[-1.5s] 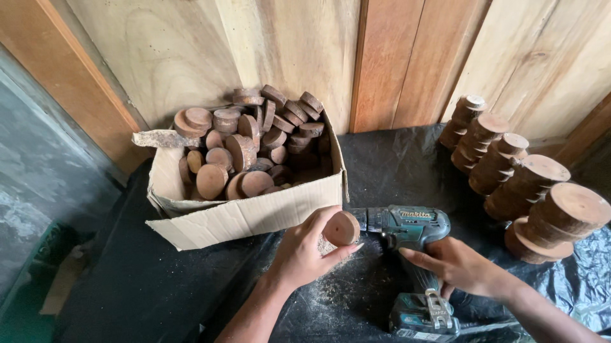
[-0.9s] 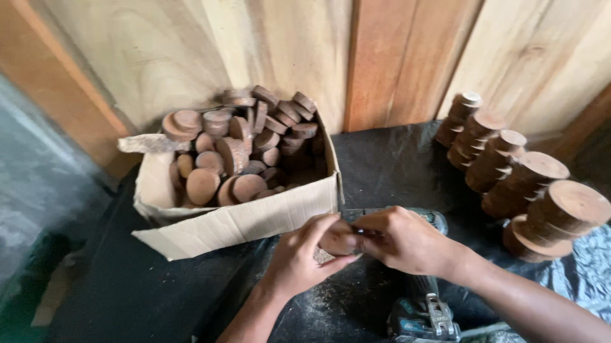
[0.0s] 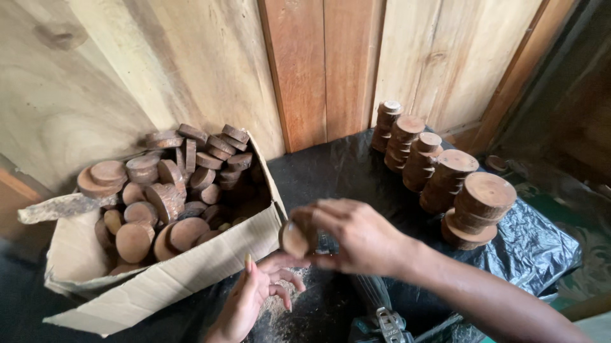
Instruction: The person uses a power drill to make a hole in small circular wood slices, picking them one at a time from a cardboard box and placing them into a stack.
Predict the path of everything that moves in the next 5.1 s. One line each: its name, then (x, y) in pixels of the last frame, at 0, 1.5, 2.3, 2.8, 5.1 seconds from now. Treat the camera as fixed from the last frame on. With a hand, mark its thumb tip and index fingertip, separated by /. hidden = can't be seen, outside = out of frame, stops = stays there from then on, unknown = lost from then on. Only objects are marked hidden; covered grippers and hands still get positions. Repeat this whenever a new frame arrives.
round wood slice: (297, 237) hidden (364, 153) stops
left hand: (250, 261)/(302, 262) (265, 258)/(285, 258) (266, 266)/(269, 272) (242, 260)/(244, 273) (218, 213)/(205, 182)
right hand: (303, 263)/(292, 215) (365, 156)/(361, 161) unknown

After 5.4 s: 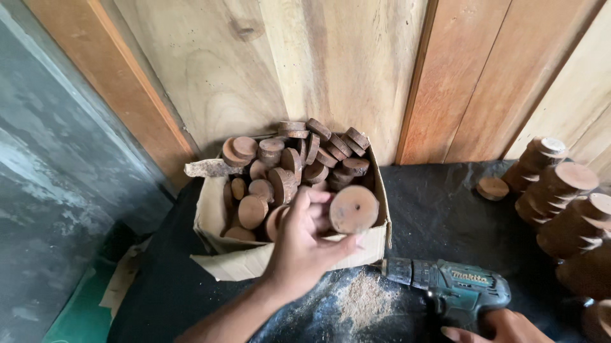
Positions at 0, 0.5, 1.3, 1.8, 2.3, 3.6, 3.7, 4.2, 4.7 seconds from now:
round wood slice: (353, 210) (342, 282) (355, 287) (358, 275) (353, 272) (359, 281) stops
teal Makita cordless drill: (461, 303) (461, 303) (461, 303) (459, 304) (497, 300) (481, 293) (475, 290) (471, 291) (470, 294)
left hand: (358, 243)/(334, 209) (335, 276)/(345, 270) (345, 267)/(367, 268) (345, 257)/(371, 255) (337, 251)/(371, 253) (346, 265)/(380, 267) (345, 264)/(378, 264) (341, 263)/(372, 289) (340, 263)/(373, 292)
right hand: (444, 328)/(470, 337) (444, 335)/outside (461, 319)/outside (448, 317)/(454, 331) (499, 322)/(483, 319) (479, 306)/(452, 299) (474, 304)/(447, 296) (472, 306)/(443, 297) (469, 307)/(441, 300)

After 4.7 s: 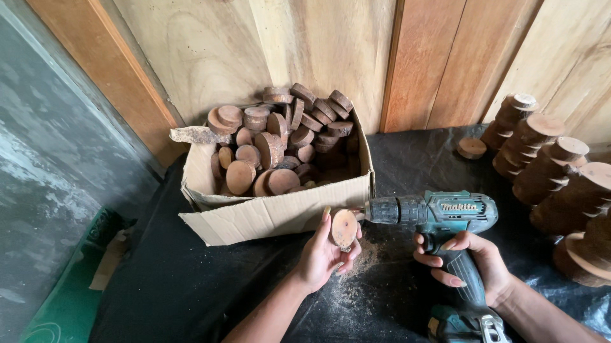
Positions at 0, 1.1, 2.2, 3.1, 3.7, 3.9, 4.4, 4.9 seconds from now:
left hand: (325, 213)/(358, 239) (328, 216)/(356, 241) (328, 214)/(359, 231) (328, 219)/(358, 230) (330, 217)/(365, 220) (338, 220)/(360, 226) (332, 220)/(362, 215) (335, 221)/(354, 219)

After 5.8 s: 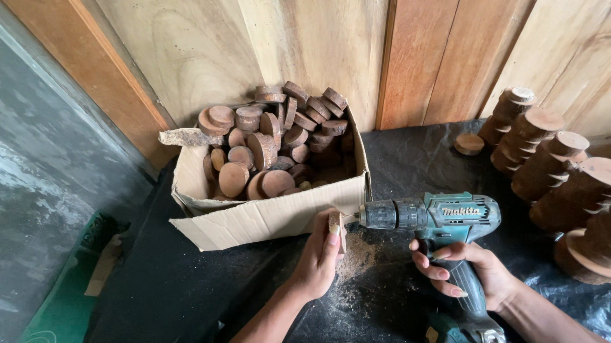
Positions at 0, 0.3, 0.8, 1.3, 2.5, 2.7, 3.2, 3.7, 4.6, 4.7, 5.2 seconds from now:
left hand: (335, 234)/(346, 220) (337, 232)/(346, 221) (337, 232)/(347, 226) (338, 233)/(349, 226) (338, 233)/(344, 234) stops
right hand: (442, 257)/(412, 248) (438, 253)/(416, 247) (441, 258)/(422, 251) (440, 258)/(424, 252) (443, 260)/(427, 256) (443, 260)/(427, 257) stops

